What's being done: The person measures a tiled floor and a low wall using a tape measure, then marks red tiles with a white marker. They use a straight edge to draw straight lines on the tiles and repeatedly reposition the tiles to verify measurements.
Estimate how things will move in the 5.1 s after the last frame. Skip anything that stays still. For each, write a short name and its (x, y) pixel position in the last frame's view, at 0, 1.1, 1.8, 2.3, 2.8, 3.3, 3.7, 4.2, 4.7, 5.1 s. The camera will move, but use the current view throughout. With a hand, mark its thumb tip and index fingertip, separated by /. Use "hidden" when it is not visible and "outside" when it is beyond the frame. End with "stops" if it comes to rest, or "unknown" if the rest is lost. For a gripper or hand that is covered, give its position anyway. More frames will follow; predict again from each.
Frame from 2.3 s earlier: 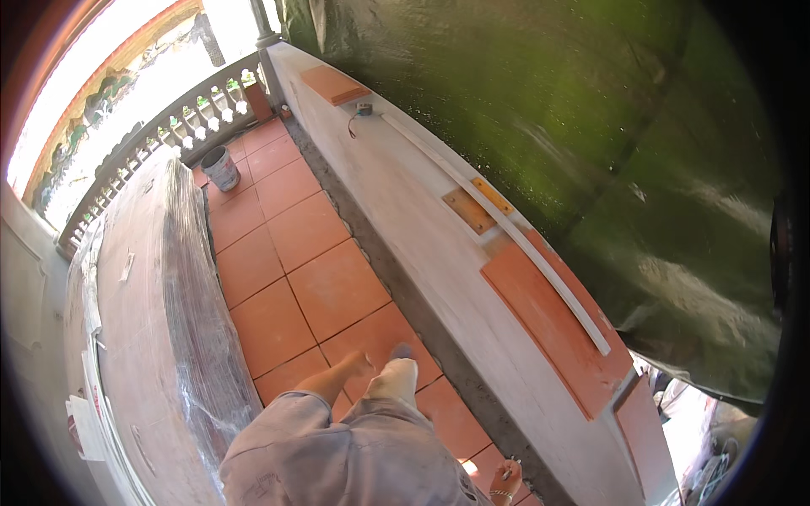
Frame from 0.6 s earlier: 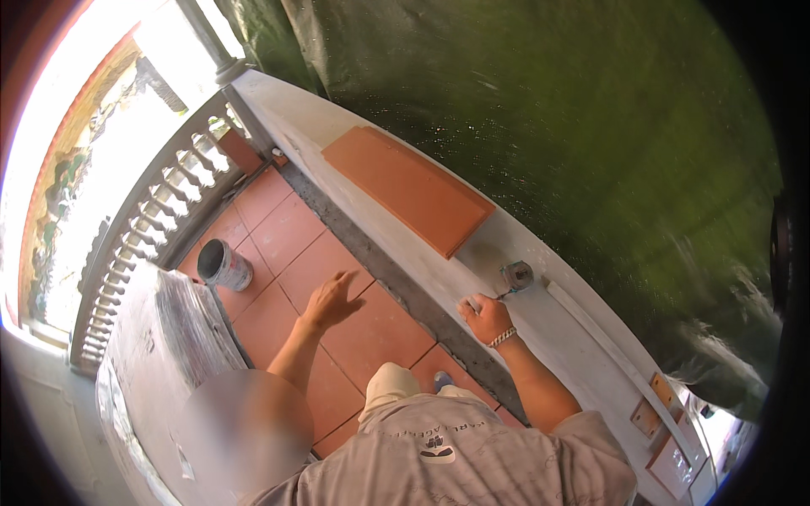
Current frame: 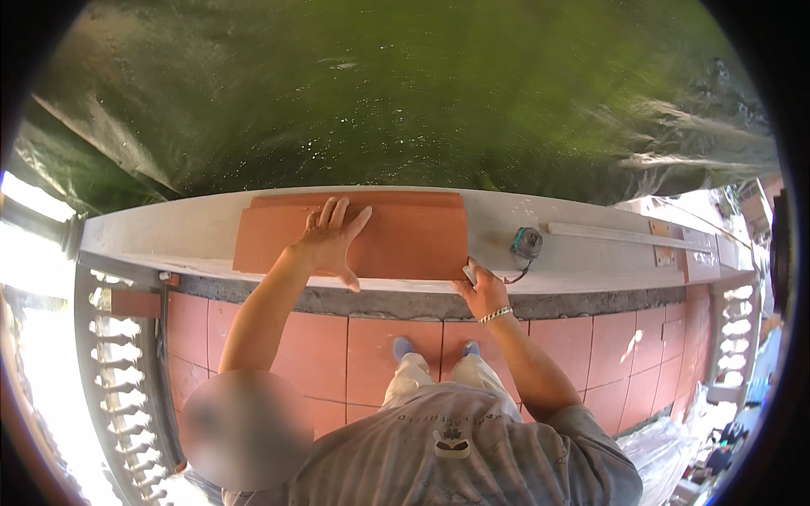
teal and grey tape measure: (526, 243) (526, 243) (525, 236) (513, 235) (515, 332) (491, 335) (541, 374) (562, 369) (523, 372) (508, 374)
white marker: (470, 273) (520, 301) (541, 236) (534, 283) (523, 332) (517, 338) (564, 352) (615, 359) (642, 390) (633, 390)
rectangular red tile: (352, 239) (365, 234) (322, 246) (354, 237) (359, 231) stops
left hand: (348, 288)/(364, 210) (343, 185)/(332, 179) (275, 259)/(279, 249) (305, 255)/(309, 251) (356, 304)/(355, 311) (493, 319)/(493, 313) (559, 353)/(547, 356) (569, 361)/(560, 355) (494, 358)/(487, 358) (484, 363)/(479, 364)
right hand: (452, 284)/(470, 257) (504, 264)/(499, 278) (518, 251)/(540, 229) (502, 252)/(521, 223) (500, 342)/(508, 338) (506, 345)/(505, 341) (559, 359)/(553, 357) (610, 361)/(604, 360) (646, 371)/(640, 377) (640, 371)/(632, 375)

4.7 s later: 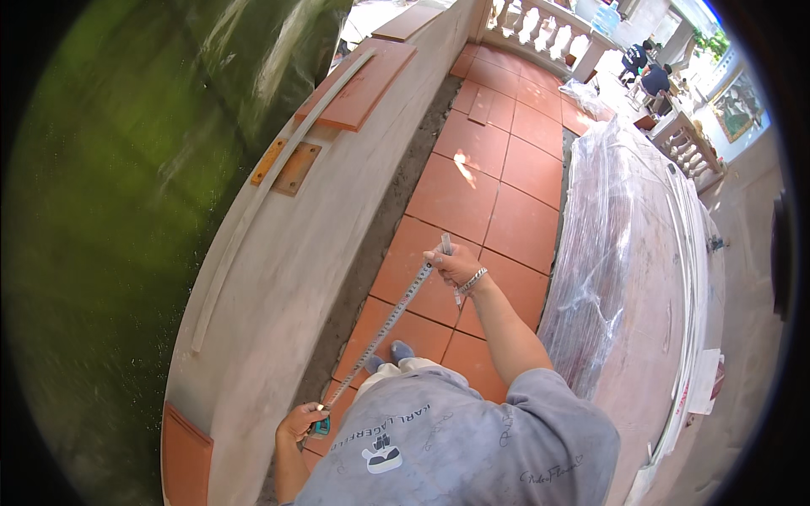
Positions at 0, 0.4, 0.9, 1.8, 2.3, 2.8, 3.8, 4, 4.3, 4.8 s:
teal and grey tape measure: (319, 424) (320, 430) (319, 433) (322, 436) (326, 432) (335, 432) (436, 327) (436, 320) (432, 323) (428, 316)
white marker: (451, 266) (447, 275) (528, 333) (518, 373) (488, 250) (470, 278) (456, 238) (435, 264) (426, 294) (427, 298)
left hand: (325, 411)/(326, 414) (330, 417)/(331, 419) (325, 418)/(329, 420) (327, 420)/(331, 424) (329, 416)/(333, 421) (334, 412)/(341, 419) (426, 310)/(431, 313) (424, 309)/(430, 311) (420, 316)/(425, 317) (415, 311)/(421, 311)
right hand: (425, 254)/(432, 261) (422, 259)/(426, 268) (601, 478)/(648, 460) outside (465, 233)/(470, 211) (445, 265)/(455, 252) (440, 243)/(442, 244) (421, 267)/(421, 269) (415, 295)/(415, 299) (420, 303)/(419, 306)

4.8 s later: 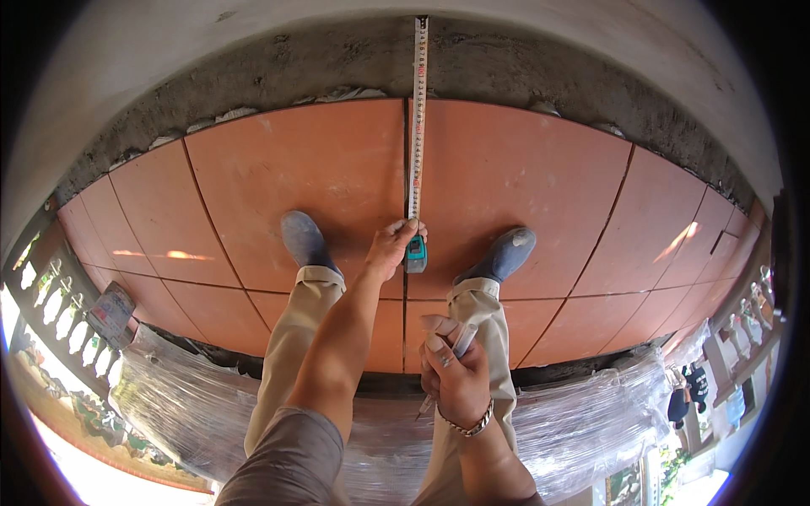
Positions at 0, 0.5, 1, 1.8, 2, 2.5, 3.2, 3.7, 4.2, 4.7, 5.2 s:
teal and grey tape measure: (415, 254) (419, 243) (427, 208) (432, 146) (434, 141) (433, 140) (377, 246) (271, 448) (122, 476) hidden hidden
white marker: (451, 361) (445, 359) (443, 366) (456, 363) (457, 359) (458, 354) (425, 372) outside hidden hidden hidden
left hand: (417, 220)/(423, 228) (417, 207)/(425, 216) (421, 165)/(429, 175) (414, 101)/(427, 115) (413, 95)/(427, 109) (414, 94)/(425, 107) (386, 195)/(388, 216) (253, 415)/(272, 418) (85, 456)/(95, 454) unknown
right hand: (430, 337)/(422, 322) (423, 340)/(415, 323) (423, 338)/(412, 324) (435, 340)/(423, 324) (438, 334)/(425, 319) (438, 332)/(425, 316) (403, 342)/(395, 329) outside unknown

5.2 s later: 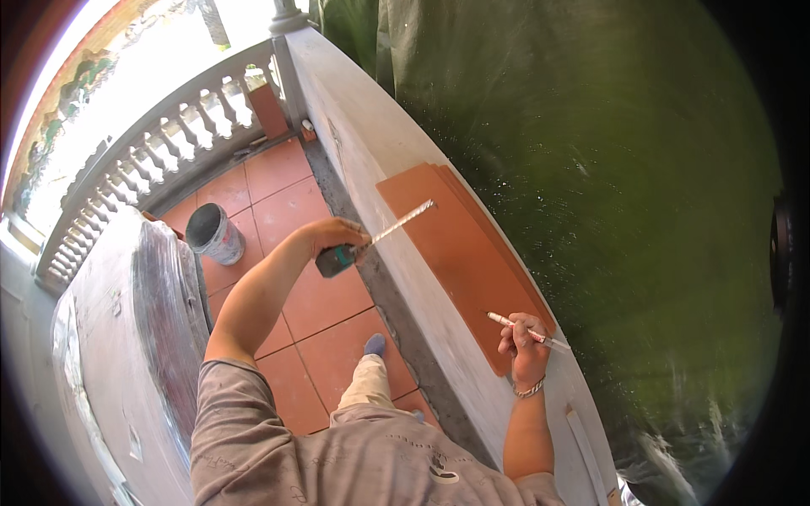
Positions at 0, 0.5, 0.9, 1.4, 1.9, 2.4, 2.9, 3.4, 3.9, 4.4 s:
teal and grey tape measure: (335, 259) (344, 215) (343, 216) (338, 216) (336, 213) (337, 211) (338, 217) (345, 236) (360, 259) (370, 278)
white marker: (528, 333) (482, 221) (473, 188) (467, 188) (463, 188) (461, 184) (463, 187) (475, 202) (491, 222) (504, 239)
left hand: (369, 241)/(365, 249) (376, 202)/(375, 210) (375, 206)/(374, 213) (371, 208)/(369, 215) (368, 209)/(364, 214) (368, 208)/(366, 212) (370, 211)/(368, 216) (377, 228)/(378, 233) (391, 246)/(393, 253) (399, 265)/(402, 271)
right hand: (519, 322)/(514, 319) (468, 211)/(468, 210) (459, 180)/(460, 182) (448, 179)/(449, 182) (445, 181)/(445, 181) (444, 177)/(444, 177) (447, 180)/(445, 180) (458, 194)/(457, 194) (474, 213)/(472, 214) (484, 228)/(483, 228)

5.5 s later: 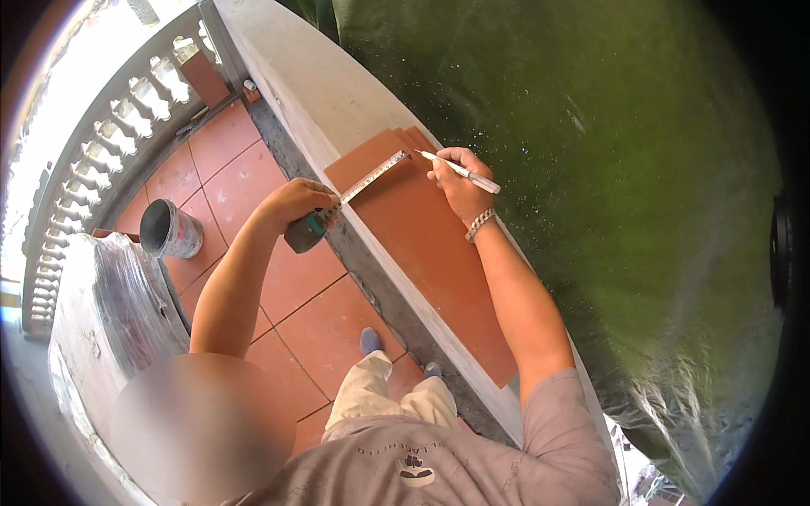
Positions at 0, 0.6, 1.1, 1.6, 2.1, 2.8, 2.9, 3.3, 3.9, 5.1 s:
teal and grey tape measure: (306, 230) (305, 232) (302, 230) (306, 241) (313, 266) (310, 277) (310, 280) (310, 281) (308, 280) (316, 295)
white marker: (458, 171) (442, 161) (434, 158) (447, 163) (468, 174) (477, 178) (480, 180) (479, 183) (477, 180) (479, 196)
left hand: (336, 200)/(337, 209) (330, 196)/(329, 204) (328, 195)/(327, 202) (333, 204)/(330, 214) (336, 222)/(336, 234) (329, 226)/(336, 238) (329, 228)/(336, 239) (327, 232)/(328, 246) (327, 232)/(329, 246) (332, 246)/(337, 256)
right hand: (435, 162)/(435, 159) (422, 156)/(422, 156) (416, 153)/(418, 154) (428, 161)/(427, 162) (446, 169)/(448, 169) (451, 170)/(455, 170) (453, 170)/(457, 170) (453, 174)/(457, 170) (451, 169)/(453, 163) (450, 187)/(452, 179)

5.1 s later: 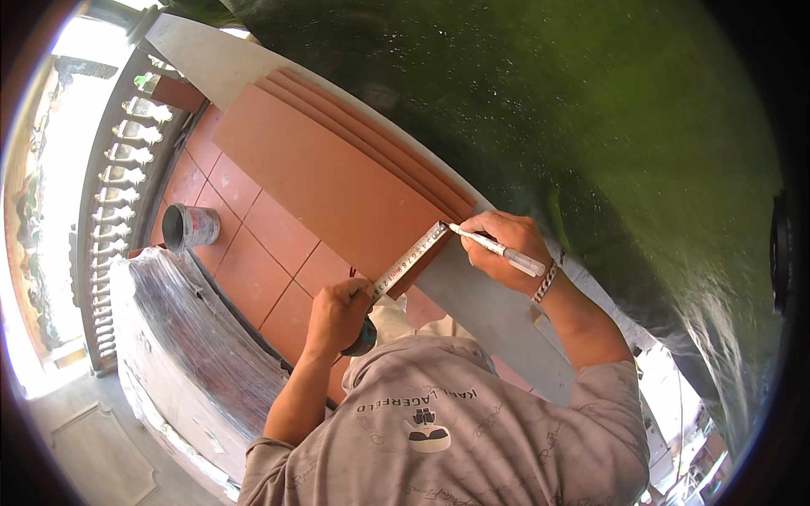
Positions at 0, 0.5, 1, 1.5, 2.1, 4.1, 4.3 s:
teal and grey tape measure: (361, 336) (362, 336) (286, 306) (290, 253) (364, 239) (551, 445) (565, 457)
white marker: (496, 248) (499, 251) (512, 263) (463, 318) (511, 407) (477, 496) (477, 502)
rectangular red tile: (325, 188) (325, 188) (325, 188) (325, 188) (448, 232) (618, 446) (627, 456)
left hand: (365, 291)/(371, 294) (369, 295)/(374, 297) (265, 266)/(279, 258) (283, 202)/(303, 215) (387, 202)/(386, 216) (583, 465)/(592, 441) (599, 475)/(610, 450)
right hand: (468, 239)/(470, 230) (473, 243)/(475, 236) (485, 245)/(487, 231) (447, 301)/(456, 286) (509, 402)/(518, 393) (482, 490)/(489, 491) (484, 498)/(487, 500)

